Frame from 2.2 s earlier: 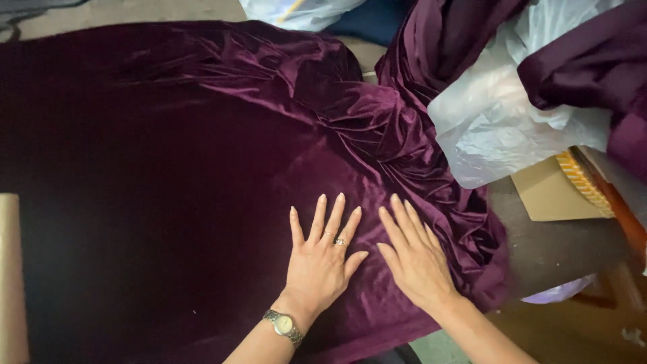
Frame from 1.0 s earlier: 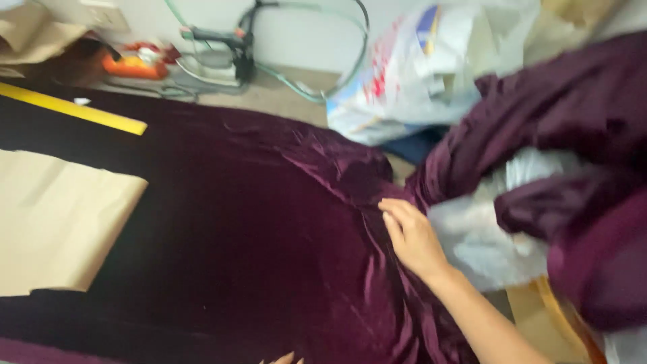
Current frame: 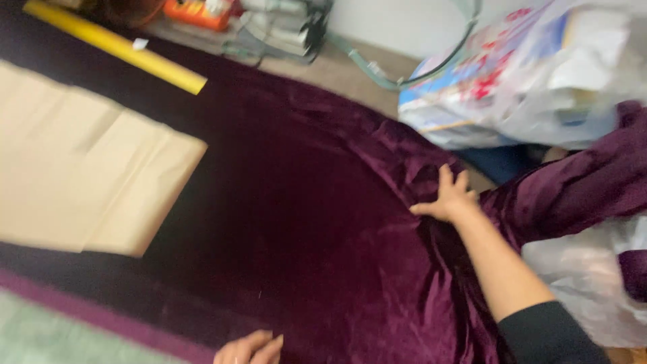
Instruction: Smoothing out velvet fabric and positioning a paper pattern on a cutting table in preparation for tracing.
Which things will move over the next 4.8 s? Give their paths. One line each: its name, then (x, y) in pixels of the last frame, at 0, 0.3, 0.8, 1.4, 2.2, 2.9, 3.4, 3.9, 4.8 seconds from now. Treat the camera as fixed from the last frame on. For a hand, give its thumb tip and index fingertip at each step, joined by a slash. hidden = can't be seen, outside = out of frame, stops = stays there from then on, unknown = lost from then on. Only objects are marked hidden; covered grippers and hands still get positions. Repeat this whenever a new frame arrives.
purple velvet fabric: (318, 217) (317, 208) (312, 203) (313, 207) (321, 222) (323, 222) (325, 221) (326, 223) (337, 230)
left hand: (274, 344)/(283, 337) outside outside outside outside outside outside outside (318, 359)/(309, 312)
right hand: (412, 211)/(448, 166) (414, 209)/(443, 166) (411, 205)/(433, 169) (423, 213)/(426, 169) (429, 214)/(428, 174) (433, 212)/(430, 175) (438, 209)/(434, 172) (432, 217)/(444, 171) outside

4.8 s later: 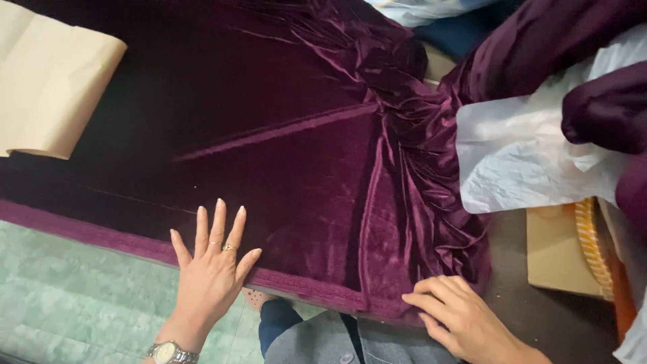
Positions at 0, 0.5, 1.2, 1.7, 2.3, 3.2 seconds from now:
left hand: (259, 256)/(243, 211) (260, 255)/(243, 210) (310, 297)/(311, 278) (302, 292)/(306, 284) (305, 306)/(305, 298) (261, 239)/(250, 197)
right hand: (420, 314)/(404, 298) (442, 310)/(432, 299) (431, 291)/(421, 289) (430, 298)/(414, 291) (440, 310)/(427, 311) (330, 276)/(320, 232)

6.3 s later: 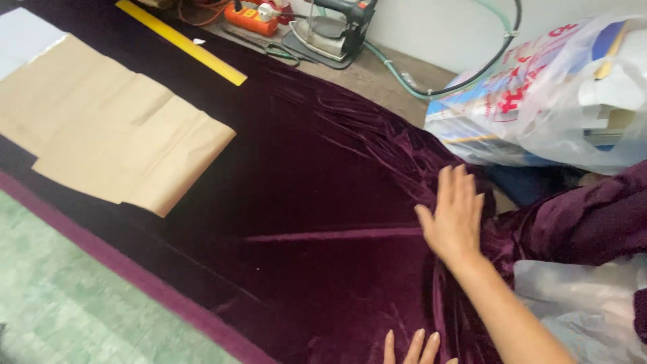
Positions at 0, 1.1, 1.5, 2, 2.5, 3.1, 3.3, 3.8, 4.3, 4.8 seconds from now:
purple velvet fabric: (329, 217) (329, 224) (325, 227) (319, 228) (329, 224) (330, 226) (330, 228) (323, 219) stops
right hand: (420, 212)/(448, 173) (379, 347)/(377, 313) (315, 334)/(315, 299) outside/(339, 336) outside outside outside outside outside outside

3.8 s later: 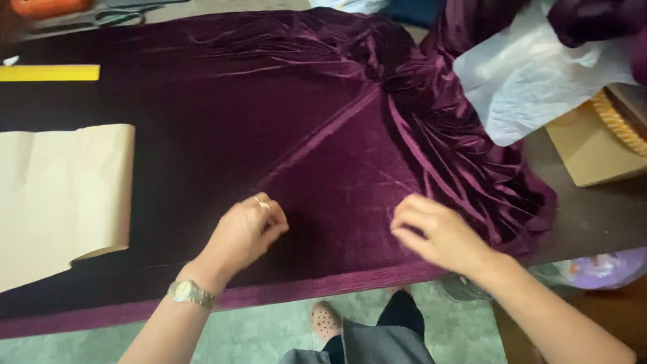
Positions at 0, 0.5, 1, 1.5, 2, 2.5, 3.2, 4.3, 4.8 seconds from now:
left hand: (283, 231)/(280, 226) (255, 304)/(251, 290) (252, 301)/(249, 302) (260, 305)/(251, 301) (332, 264)/(334, 251) (383, 282)/(377, 267) (378, 266)/(373, 277) (407, 288)/(406, 247) (406, 294)/(410, 249)
right hand: (397, 233)/(395, 232) (357, 281)/(358, 281) (359, 282)/(358, 286) (356, 282)/(357, 282) (460, 227)/(451, 223) (449, 273)/(450, 266) (455, 268)/(456, 266) (489, 277)/(482, 244) (484, 279)/(484, 247)

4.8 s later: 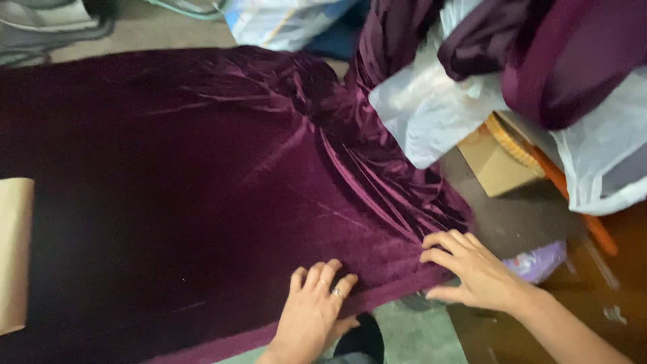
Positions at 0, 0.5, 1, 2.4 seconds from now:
purple velvet fabric: (222, 184) (224, 182) (229, 172) (203, 184)
left hand: (356, 322)/(355, 275) (270, 302)/(261, 269) outside outside/(125, 359)
right hand: (426, 296)/(422, 263) (326, 209)/(320, 182) (333, 204)/(330, 175) outside/(210, 334)

